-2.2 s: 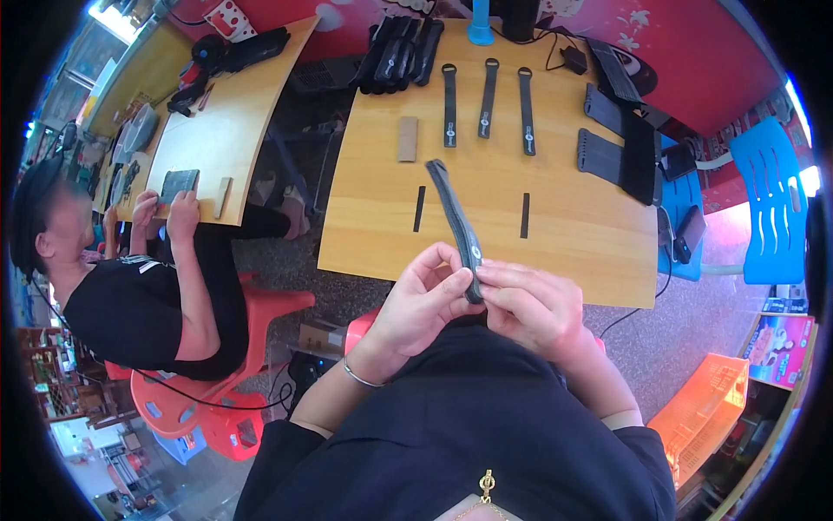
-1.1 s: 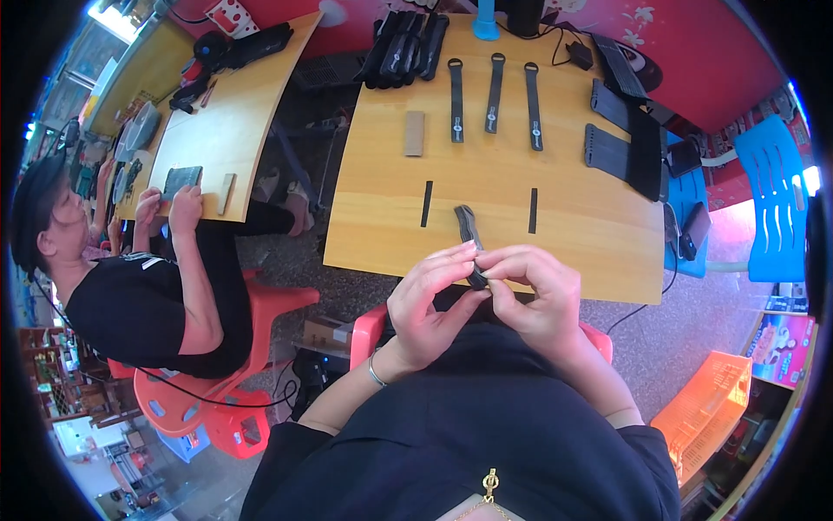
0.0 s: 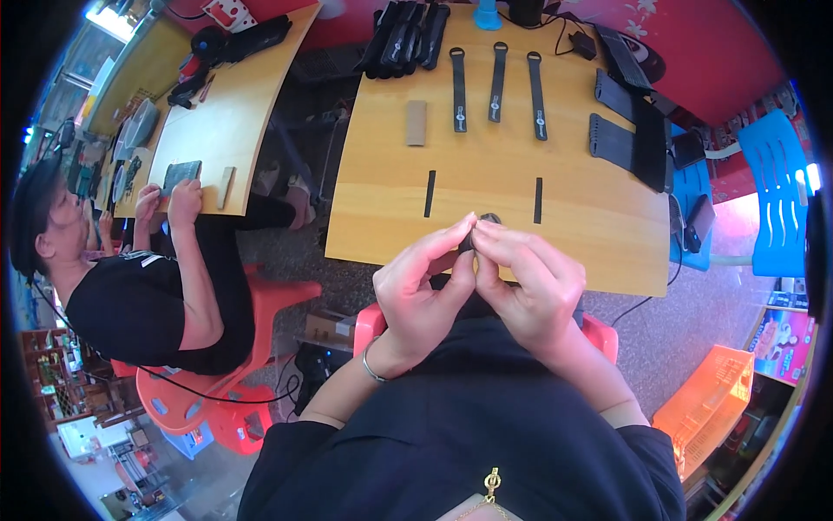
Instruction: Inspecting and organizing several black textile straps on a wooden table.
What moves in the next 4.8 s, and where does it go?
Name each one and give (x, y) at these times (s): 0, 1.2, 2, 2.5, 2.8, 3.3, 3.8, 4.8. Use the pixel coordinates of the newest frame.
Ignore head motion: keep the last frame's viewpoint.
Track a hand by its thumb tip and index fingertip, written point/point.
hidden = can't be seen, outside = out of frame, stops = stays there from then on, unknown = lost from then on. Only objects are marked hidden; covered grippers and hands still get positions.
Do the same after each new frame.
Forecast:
black hook-and-loop strap: (474, 234) (489, 221) (496, 221) (497, 207) (492, 205) (472, 235) (468, 228) (327, 225)
left hand: (470, 251)/(465, 216) (480, 249)/(477, 215) (475, 244)/(478, 221) (484, 239)/(487, 222) (475, 234)/(479, 219) (489, 261)/(451, 245) (437, 265)/(448, 275) (229, 288)/(263, 306)
right hand: (485, 248)/(489, 234) (497, 239)/(498, 225) (491, 248)/(496, 231) (499, 232)/(506, 227) (502, 222)/(504, 220) (478, 254)/(489, 246) (451, 277)/(460, 251) (746, 232)/(745, 222)

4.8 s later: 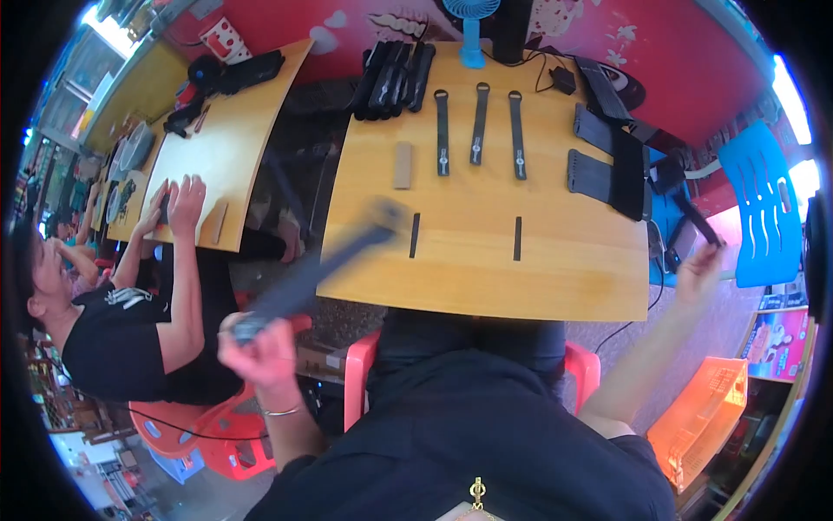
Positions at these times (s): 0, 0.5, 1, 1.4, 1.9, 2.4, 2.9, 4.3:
black hook-and-loop strap: (696, 219) (596, 161) (550, 134) (545, 149) stops
black hook-and-loop strap: (319, 270) (370, 291) (405, 289) (444, 261) (478, 291) (478, 304) hidden (416, 271)
left hand: (230, 326)/(261, 342) (266, 308)/(297, 332) (300, 299)/(334, 316) (349, 276)/(370, 309) (424, 298)/(430, 301) (450, 323)/(442, 286) (457, 325)/(453, 295) (433, 277)/(426, 238)
right hand: (722, 248)/(720, 238) (649, 142)/(641, 133) (561, 162)/(559, 157) (565, 201)/(564, 178) (487, 306)/(485, 270) (482, 320)/(478, 290) (466, 326)/(466, 284) (487, 316)/(481, 302)

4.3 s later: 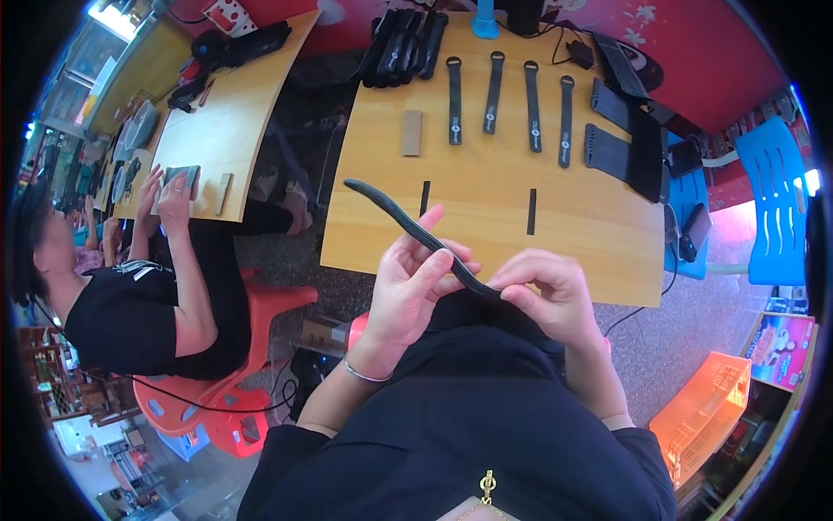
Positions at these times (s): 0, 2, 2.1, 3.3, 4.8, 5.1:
black hook-and-loop strap: (427, 240) (473, 248) (472, 249) (486, 240) (498, 248) (518, 242)
left hand: (444, 247)/(438, 205) (474, 286)/(476, 249) (475, 284)/(478, 248) (462, 262)/(466, 244) (485, 271)/(473, 272) (497, 287)/(482, 287)
right hand: (502, 292)/(497, 276) (490, 276)/(488, 263) (490, 275)/(489, 263) (474, 266)/(492, 255) (496, 272)/(508, 277) (485, 299)/(518, 292)

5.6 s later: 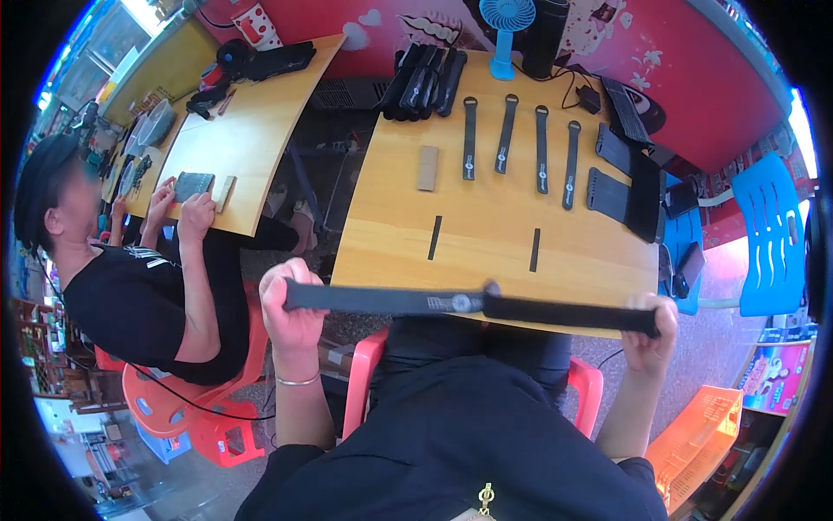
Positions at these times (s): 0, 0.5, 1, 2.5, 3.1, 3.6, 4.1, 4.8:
black hook-and-loop strap: (384, 301) (272, 215) (427, 221) stops
black hook-and-loop strap: (573, 314) (709, 306) (583, 302) (466, 326) (470, 331) (473, 327) (476, 321) (479, 319)
left hand: (279, 271)/(297, 292) (257, 260)/(263, 269) (419, 289)/(397, 279) (490, 339)/(489, 307) (481, 338)/(484, 310) (484, 335)/(488, 303) stops
right hand: (670, 301)/(649, 312) (750, 325)/(735, 347) (660, 326)/(627, 339) (492, 319)/(494, 322) (488, 321)/(492, 321) (498, 318)/(494, 315) stops

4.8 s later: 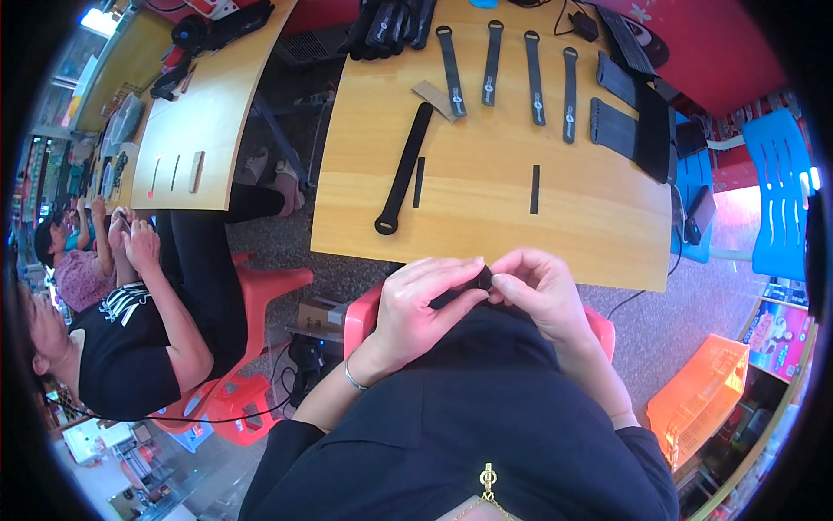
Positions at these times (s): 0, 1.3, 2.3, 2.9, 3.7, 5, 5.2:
black hook-and-loop strap: (474, 280) (479, 268) (519, 270) (532, 261) (537, 231) (526, 235) (525, 235)
left hand: (480, 292)/(483, 259) (471, 277)/(478, 255) (473, 271)/(448, 271) (477, 268)/(461, 246) (491, 258)/(490, 241) (487, 267)/(486, 250) (491, 271)/(486, 251)
right hand: (500, 276)/(492, 270) (487, 272)/(488, 269) (483, 271)/(487, 270) (490, 275)/(497, 272) (499, 256)/(509, 251) (496, 267)/(496, 246) (497, 272)/(497, 258)

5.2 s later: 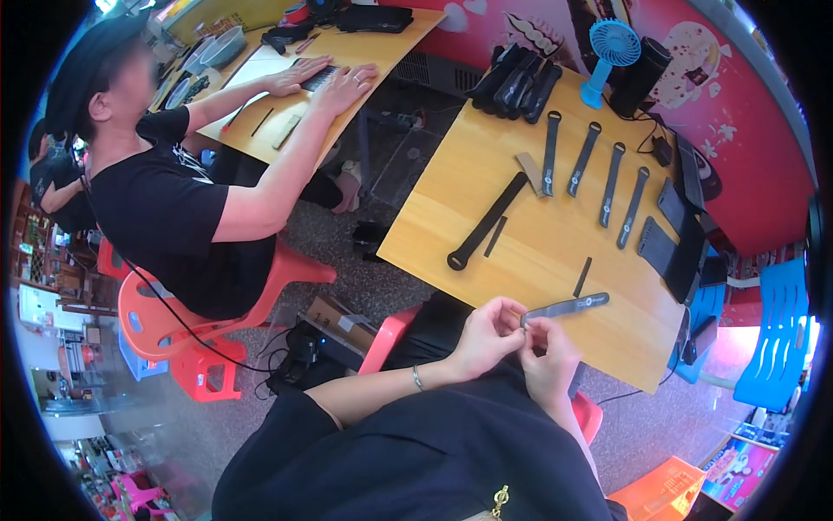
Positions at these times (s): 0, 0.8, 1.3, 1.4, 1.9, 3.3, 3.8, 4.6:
black hook-and-loop strap: (564, 307) (573, 313) (576, 317) (576, 319) (567, 322) (558, 306) (556, 317) (327, 210)
left hand: (526, 328)/(527, 310) (543, 328)/(531, 313) (546, 329)/(535, 336) (545, 331)/(532, 337) (543, 348)/(529, 348) (548, 344)/(541, 352) (540, 353)/(534, 360) (237, 248)/(258, 258)
right hand: (531, 330)/(537, 318) (547, 334)/(554, 324) (550, 332)/(561, 329) (550, 334)/(561, 332) (550, 350)/(564, 338) (532, 359)/(552, 320) (568, 345)/(563, 340) (728, 418)/(732, 406)

